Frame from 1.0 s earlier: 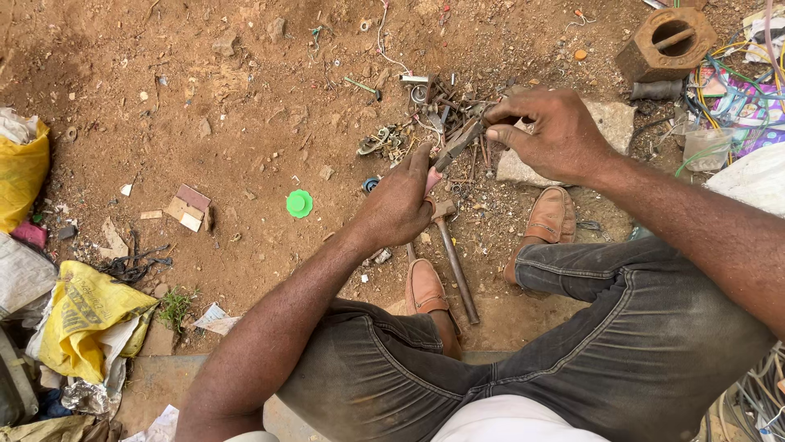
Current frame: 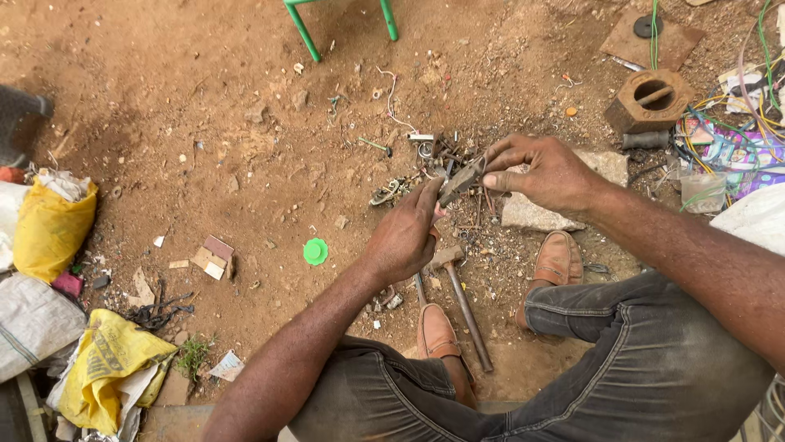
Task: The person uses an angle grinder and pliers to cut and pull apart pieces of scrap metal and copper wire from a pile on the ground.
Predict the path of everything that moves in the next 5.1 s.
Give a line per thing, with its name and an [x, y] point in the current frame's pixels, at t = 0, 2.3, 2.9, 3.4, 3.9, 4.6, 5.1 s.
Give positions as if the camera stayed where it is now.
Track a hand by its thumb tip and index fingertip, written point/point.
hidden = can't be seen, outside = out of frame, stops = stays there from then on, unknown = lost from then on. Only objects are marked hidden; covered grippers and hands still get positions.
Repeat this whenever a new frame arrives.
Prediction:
pink-handled pliers: [449, 195] hidden [401, 166] [404, 150] [418, 169] [507, 233] [583, 260]
grey angle grinder: hidden hidden [663, 258] [663, 258] [663, 258] [714, 276] [702, 263]
rusty metal rod with fitting: [482, 169] hidden [417, 113] [440, 118] hidden hidden hidden
left hand: [427, 226]/[436, 176] [487, 223]/[480, 208] [407, 197]/[395, 187] [415, 183]/[397, 176] [424, 199]/[415, 190] [524, 251]/[515, 251] [614, 273]/[606, 276]

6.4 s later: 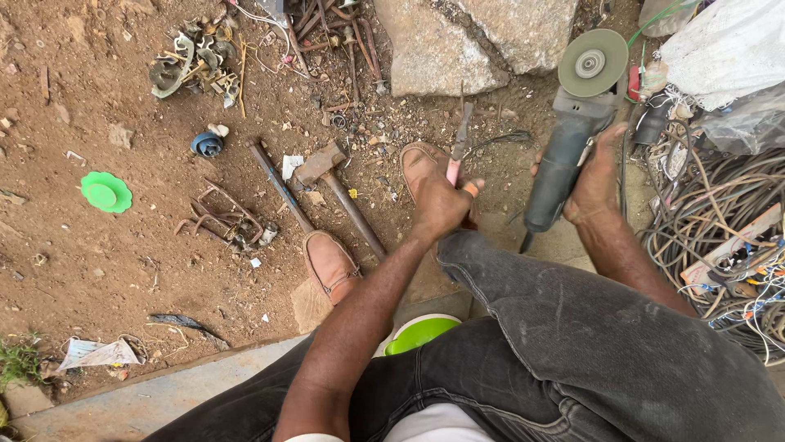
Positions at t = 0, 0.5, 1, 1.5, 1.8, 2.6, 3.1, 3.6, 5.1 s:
pink-handled pliers: [456, 157] [415, 86] [417, 89] [421, 86] stops
grey angle grinder: [569, 141] [539, 117] [541, 119] [529, 110] [527, 108] [521, 104] [526, 103] [525, 101] [523, 108]
rusty metal rod with fitting: [462, 97] [450, 58] [456, 64] [463, 67] [462, 67] [461, 67] hidden hidden hidden
left hand: [483, 183]/[459, 172] [410, 112]/[396, 92] [399, 116]/[394, 89] [407, 109]/[397, 87] [410, 109]/[398, 88] [415, 113]/[402, 92] [418, 115]/[404, 91] [422, 97]/[401, 92] [414, 111]/[411, 104]
right hand: [637, 125]/[566, 128] [522, 139]/[554, 104] [522, 142]/[559, 102] [515, 126]/[549, 94] [516, 123]/[549, 94] [511, 120]/[546, 91] [522, 121]/[555, 92] [522, 120]/[556, 83] [520, 127]/[553, 99]

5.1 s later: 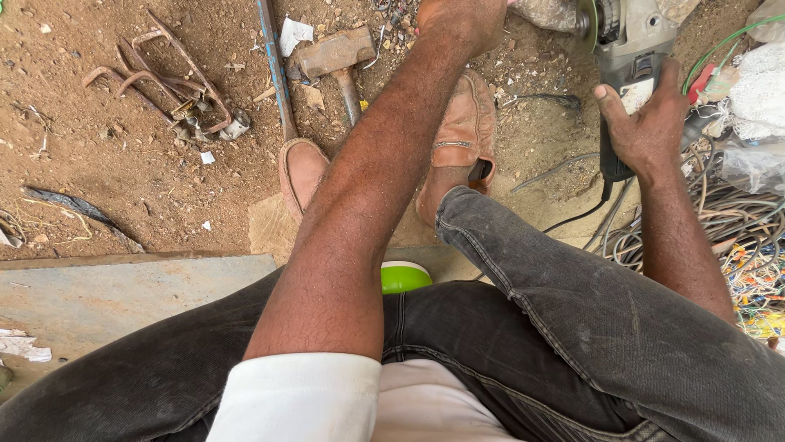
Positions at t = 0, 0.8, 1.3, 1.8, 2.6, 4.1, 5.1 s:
pink-handled pliers: [512, 2] [514, 0] outside outside [169, 77] outside [438, 25]
grey angle grinder: [628, 74] [630, 65] [626, 67] [631, 83] [570, 106] [577, 99] [591, 105]
left hand: [484, 31]/[481, 21] [492, 32]/[486, 14] [496, 21]/[495, 1] [483, 37]/[483, 4] [139, 102]/[141, 103] outside [447, 51]/[432, 50]
right hand: [601, 96]/[647, 75] [602, 85]/[651, 57] [595, 87]/[648, 61] [604, 93]/[656, 67] [561, 115]/[559, 115] [562, 113]/[580, 104] [584, 111]/[591, 94]

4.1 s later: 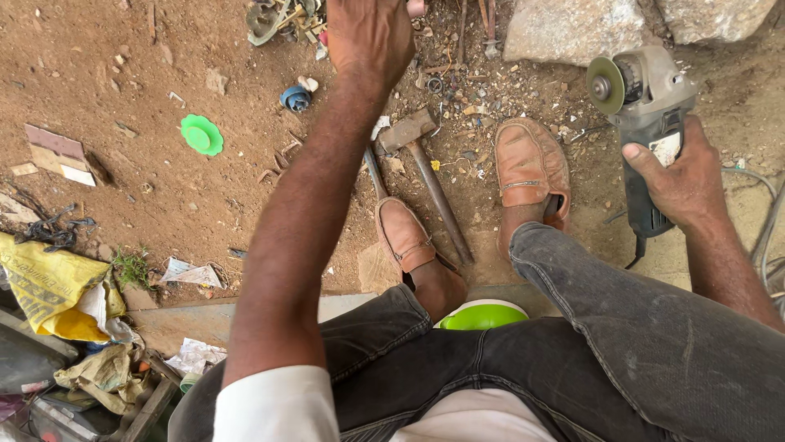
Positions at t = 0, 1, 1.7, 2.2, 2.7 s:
pink-handled pliers: [416, 7] [486, 96] [498, 90] [493, 75] [493, 66]
grey angle grinder: [649, 129] [659, 138] [666, 141] [661, 142] [657, 143]
left hand: [388, 8]/[385, 0] [496, 116]/[486, 115] [515, 105]/[511, 113] [508, 87]/[493, 99] [511, 76]/[512, 86]
right hand: [628, 148]/[659, 131] [642, 149]/[665, 122] [647, 152]/[674, 124] [642, 157]/[670, 125] [636, 159]/[666, 129]

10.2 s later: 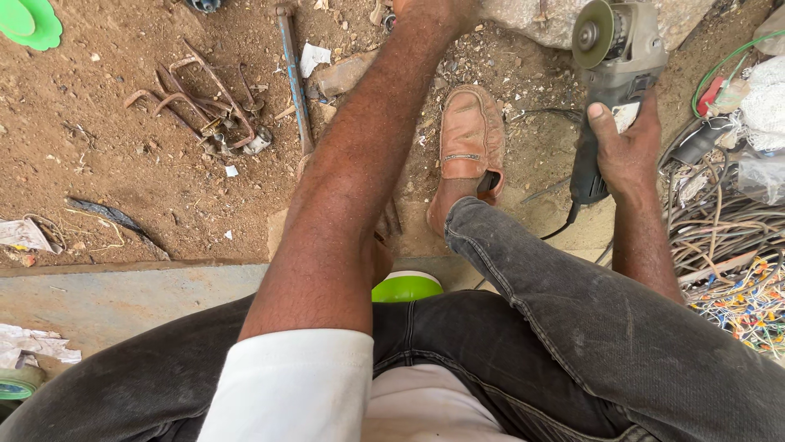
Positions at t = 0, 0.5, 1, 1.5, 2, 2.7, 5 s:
pink-handled pliers: hidden hidden hidden hidden hidden [384, 38] [389, 3]
grey angle grinder: [613, 96] [603, 109] [601, 112] [603, 112] [598, 112] [595, 112] [599, 101]
right hand: [589, 107]/[624, 85] [586, 115]/[620, 98] [586, 119]/[602, 112] [591, 119]/[606, 110] [585, 118]/[601, 111] [581, 116]/[598, 109] [577, 114]/[600, 102]

